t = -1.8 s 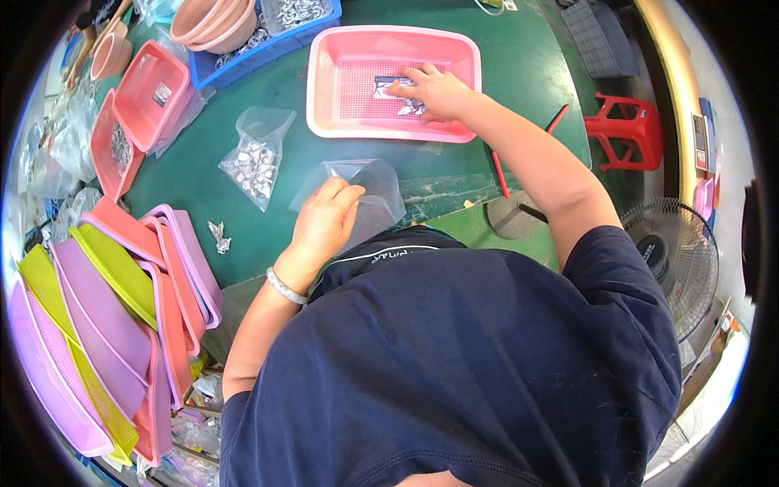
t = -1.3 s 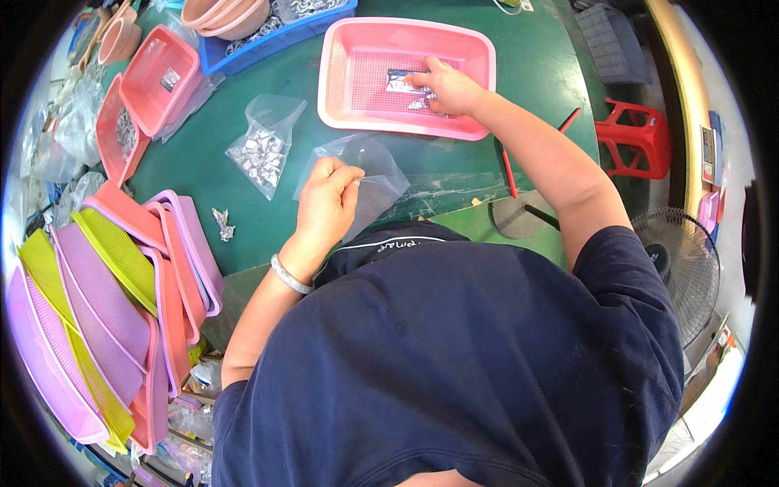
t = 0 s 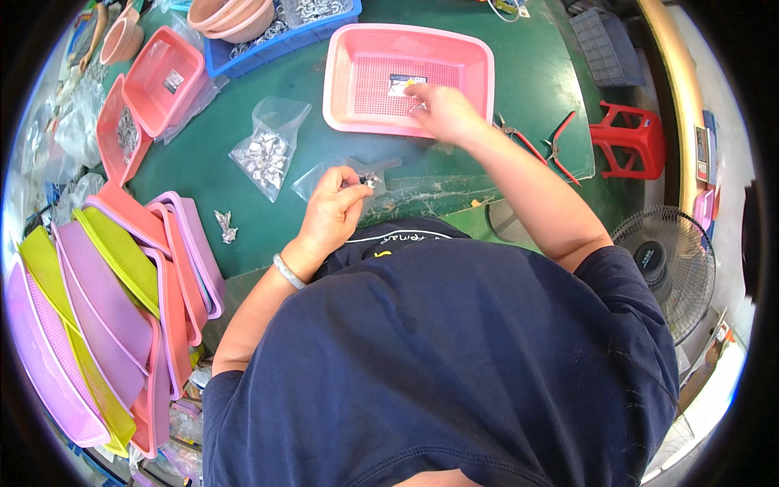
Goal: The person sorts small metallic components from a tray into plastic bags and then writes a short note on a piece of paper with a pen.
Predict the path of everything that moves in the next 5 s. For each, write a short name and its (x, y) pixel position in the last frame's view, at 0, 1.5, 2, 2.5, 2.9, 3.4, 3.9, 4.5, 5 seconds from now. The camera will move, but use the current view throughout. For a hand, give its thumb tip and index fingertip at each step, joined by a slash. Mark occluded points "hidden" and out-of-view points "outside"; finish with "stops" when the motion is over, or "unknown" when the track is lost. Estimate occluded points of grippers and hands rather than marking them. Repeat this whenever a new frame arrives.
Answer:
clear plastic bag: (365, 180) (365, 193) (324, 160) (334, 145) (331, 151) (346, 184) (330, 180) stops
handful of small metal components: (369, 183) hidden (328, 164) (338, 143) (332, 147) (349, 195) (337, 194) stops
red pencil: hidden hidden outside outside (462, 16) (538, 105) (538, 38) outside (480, 8)
left hand: (357, 198)/(370, 192) (346, 181)/(356, 174) (285, 174)/(294, 170) (297, 167)/(286, 143) (321, 152)/(306, 119) (328, 191)/(318, 189) (304, 180)/(279, 152) outside outside
right hand: (415, 117)/(404, 98) (361, 164)/(347, 153) (465, 78)/(462, 72) (474, 19)/(463, 2) (494, 34)/(492, 29) (532, 93)/(540, 104) (533, 54)/(532, 48) (474, 21)/(461, 4) (474, 34)/(461, 10)

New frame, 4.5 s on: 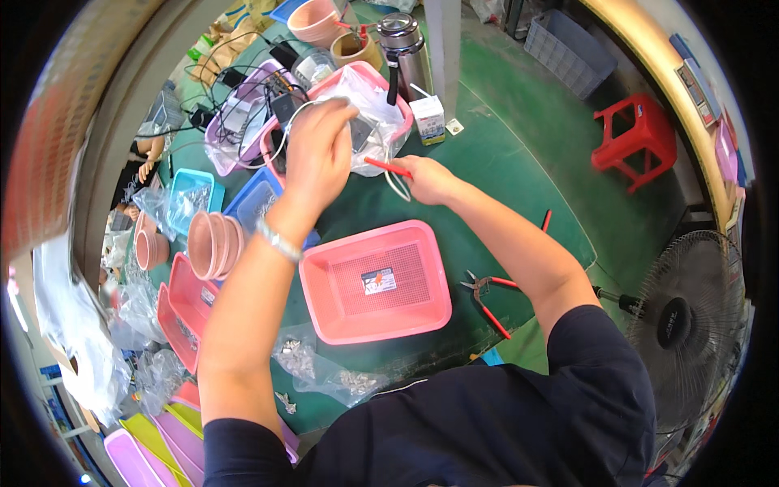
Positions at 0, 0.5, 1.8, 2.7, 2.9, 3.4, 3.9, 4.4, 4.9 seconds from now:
red pencil: (389, 168) (394, 182) (420, 154) (464, 134) (473, 138) (477, 148) stops
white paper slip: hidden hidden hidden (426, 148) (438, 151) (441, 161) stops
left hand: (346, 133)/(354, 118) (396, 115)/(386, 123) (372, 117)/(373, 120) (404, 112)/(413, 123) (396, 116)/(393, 126) (401, 113)/(389, 122) (398, 116)/(391, 122) (393, 118)/(385, 123) (392, 121)/(382, 124)
right hand: (407, 179)/(389, 164) (412, 194)/(391, 173) (429, 172)/(418, 162) (432, 158)/(433, 166) (441, 162)/(443, 171) (446, 173)/(445, 180) (445, 174)/(444, 181) (445, 176)/(442, 181) (444, 176)/(447, 185)

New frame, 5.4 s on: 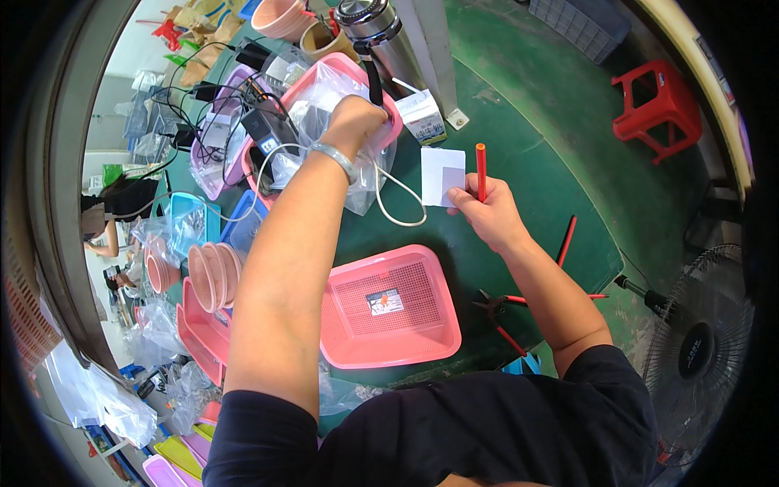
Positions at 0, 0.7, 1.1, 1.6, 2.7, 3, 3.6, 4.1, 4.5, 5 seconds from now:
red pencil: (482, 174) (484, 177) (462, 173) (416, 208) (456, 228) (459, 250) (451, 262) (491, 242) (531, 236) (532, 229)
white paper slip: (443, 178) (441, 184) (432, 172) (395, 190) (406, 232) (408, 253) (428, 252) (461, 248) (499, 238) (502, 225)
white paper slip: hidden hidden hidden hidden (381, 238) (390, 252) (414, 259) (429, 262) (470, 247) (475, 233)
white paper slip: hidden (365, 136) (384, 161) (367, 177) (341, 223) (346, 237) (387, 246) (365, 229) (385, 179) hidden
left hand: (382, 115)/(374, 121) (344, 135)/(350, 132) (369, 184)/(358, 183) (367, 205)/(353, 211) (335, 251)/(340, 243) (345, 265)/(353, 256) (372, 272)/(376, 271) (356, 230)/(361, 227) (374, 184)/(372, 174) (366, 132)/(366, 131)
right hand: (450, 192)/(447, 197) (447, 202)/(449, 207) (423, 190)/(434, 197) (408, 206)/(403, 194) (418, 259)/(408, 196) (408, 289)/(392, 247) (426, 287)/(423, 284) (472, 279)/(456, 263) (509, 265)/(501, 258) (511, 249)/(506, 247)

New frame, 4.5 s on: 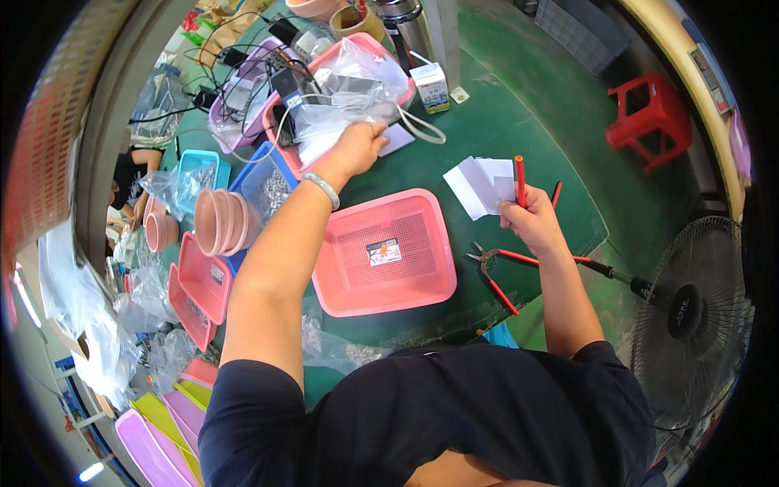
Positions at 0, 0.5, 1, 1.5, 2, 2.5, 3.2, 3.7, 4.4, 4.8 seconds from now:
red pencil: (521, 183) (521, 178) (488, 182) (394, 333) (445, 324) (419, 312) (415, 321) (422, 321) (428, 315) (433, 316)
white paper slip: (493, 183) (496, 173) (453, 193) (384, 321) (384, 313) (385, 307) stops
white paper slip: (467, 190) (472, 178) (423, 205) (347, 356) hidden hidden hidden hidden hidden hidden
left hand: (384, 141)/(383, 133) (382, 97)/(381, 97) (391, 127)/(378, 115) (351, 351)/(347, 346) (381, 339)/(382, 322) (391, 340)/(388, 318) stops
right hand: (501, 207)/(495, 201) (504, 195)/(498, 193) (463, 221)/(459, 219) (404, 330)/(399, 323) (424, 317)/(417, 309) (392, 311)/(395, 304) (392, 314)/(393, 313) (396, 315)/(397, 315) (400, 309)/(402, 309) (405, 307)/(407, 310)

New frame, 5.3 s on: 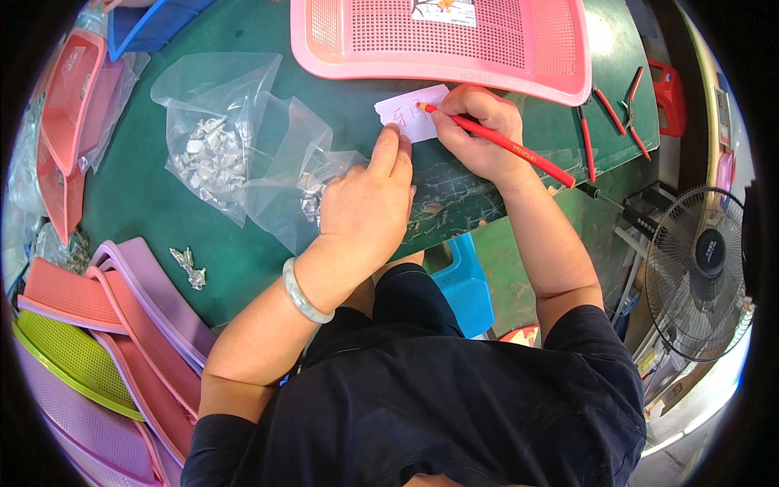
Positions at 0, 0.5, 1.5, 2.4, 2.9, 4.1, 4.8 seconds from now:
red pencil: (498, 140) (500, 142) (513, 141) (513, 143) (523, 138) (538, 142) (463, 173)
white paper slip: (411, 113) (411, 113) (413, 114) (415, 114) (415, 114) (416, 115) (402, 145)
right hand: (436, 118)/(444, 116) (436, 120)/(446, 121) (449, 122)/(458, 124) (454, 117)/(466, 118) (462, 111)/(474, 114) (476, 121)/(488, 122) (450, 147)/(437, 133)

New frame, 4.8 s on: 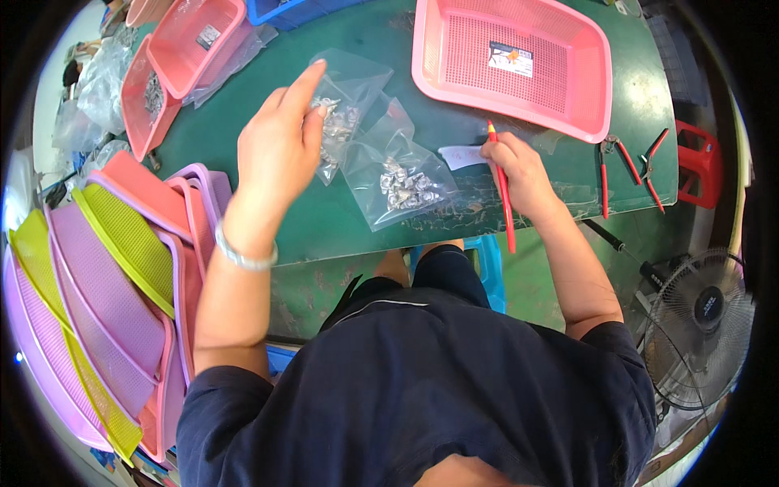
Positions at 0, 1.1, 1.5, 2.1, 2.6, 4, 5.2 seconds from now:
clear bag full of metal pieces: (340, 116) (324, 141) (319, 118) stops
red pencil: (502, 185) (328, 101) (359, 79) (544, 235) (549, 247) (522, 196) (543, 164)
white paper slip: (463, 156) (359, 120) (321, 111) stops
white paper slip: hidden hidden (315, 199) (466, 185) (497, 191) (499, 160) (491, 153)
left hand: (320, 114)/(328, 74) (292, 103)/(298, 81) (299, 194)/(302, 147) (444, 167)/(452, 137) (454, 183)/(471, 181) (482, 170)/(484, 163) (474, 166)/(481, 157)
right hand: (496, 165)/(488, 152) (328, 85)/(317, 76) (367, 45)/(367, 37) (495, 199)/(517, 189) (534, 202)/(550, 211) (516, 170)/(525, 167) (500, 157)/(504, 155)

